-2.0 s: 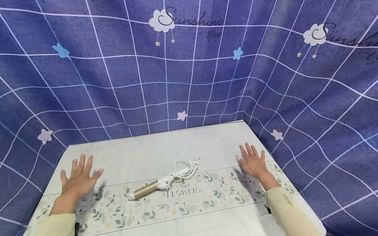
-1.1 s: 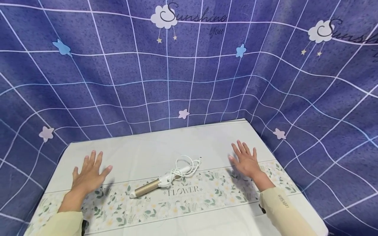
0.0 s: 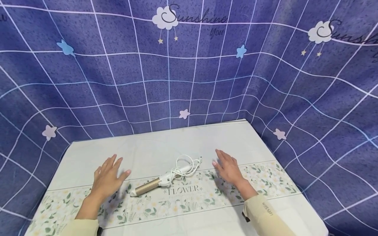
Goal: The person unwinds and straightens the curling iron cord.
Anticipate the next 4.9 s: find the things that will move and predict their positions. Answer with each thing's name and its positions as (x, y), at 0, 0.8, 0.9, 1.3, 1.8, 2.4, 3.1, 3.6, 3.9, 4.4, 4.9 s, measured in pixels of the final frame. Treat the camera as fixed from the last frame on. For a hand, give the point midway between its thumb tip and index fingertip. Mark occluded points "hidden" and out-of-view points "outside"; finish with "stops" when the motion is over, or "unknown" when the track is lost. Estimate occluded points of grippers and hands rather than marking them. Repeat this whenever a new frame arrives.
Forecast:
left hand: (121, 163) (138, 173) (140, 175) (145, 179) (148, 182) (151, 183) (152, 182) stops
right hand: (211, 156) (205, 156) (204, 157) (203, 158) (201, 159) (200, 159) (200, 160) (200, 159) (200, 158) stops

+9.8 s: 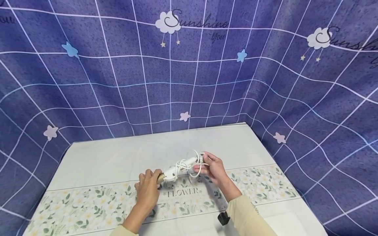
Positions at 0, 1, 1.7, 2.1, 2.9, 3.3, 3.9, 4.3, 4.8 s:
white and gold curling iron with cord: (170, 174) (171, 172) (170, 172) (169, 172) (168, 171) (167, 171) (162, 175) (152, 173) (147, 172)
left hand: (157, 179) (158, 178) (156, 179) (155, 178) (155, 178) (154, 177) (147, 180) (137, 180) (131, 179)
right hand: (198, 154) (200, 154) (201, 157) (201, 158) (202, 157) (206, 155) (219, 146) (232, 144) (237, 147)

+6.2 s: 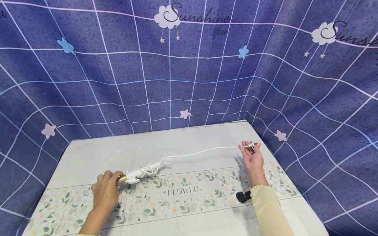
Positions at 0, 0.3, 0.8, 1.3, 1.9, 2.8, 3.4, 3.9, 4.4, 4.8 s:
white and gold curling iron with cord: (135, 174) (128, 173) (128, 172) (128, 173) (127, 171) (127, 171) (127, 171) (127, 171) (129, 170) (130, 170)
right hand: (252, 143) (256, 144) (252, 149) (250, 149) (252, 149) (250, 151) (250, 148) (243, 143) (225, 145) (206, 149)

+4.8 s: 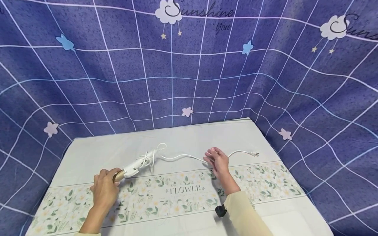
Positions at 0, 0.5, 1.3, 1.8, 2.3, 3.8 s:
white and gold curling iron with cord: (132, 168) (134, 168) (136, 169) (137, 174) (131, 170) (121, 178)
left hand: (115, 177) (117, 177) (119, 177) (119, 181) (113, 180) (101, 187)
right hand: (209, 148) (185, 156) (174, 156) (181, 145) (191, 141) (208, 132)

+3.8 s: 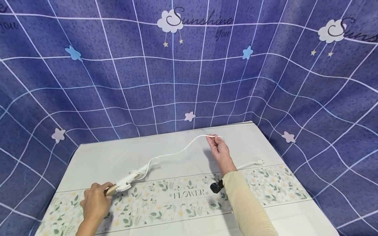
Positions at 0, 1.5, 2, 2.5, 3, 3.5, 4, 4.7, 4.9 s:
white and gold curling iron with cord: (125, 182) (118, 179) (119, 177) (123, 175) (126, 173) (130, 174) (132, 173) stops
left hand: (106, 191) (98, 190) (101, 188) (104, 187) (108, 185) (113, 185) (115, 184) stops
right hand: (211, 135) (205, 144) (197, 148) (180, 153) (166, 161) (159, 164) (155, 164) (152, 164) (151, 165)

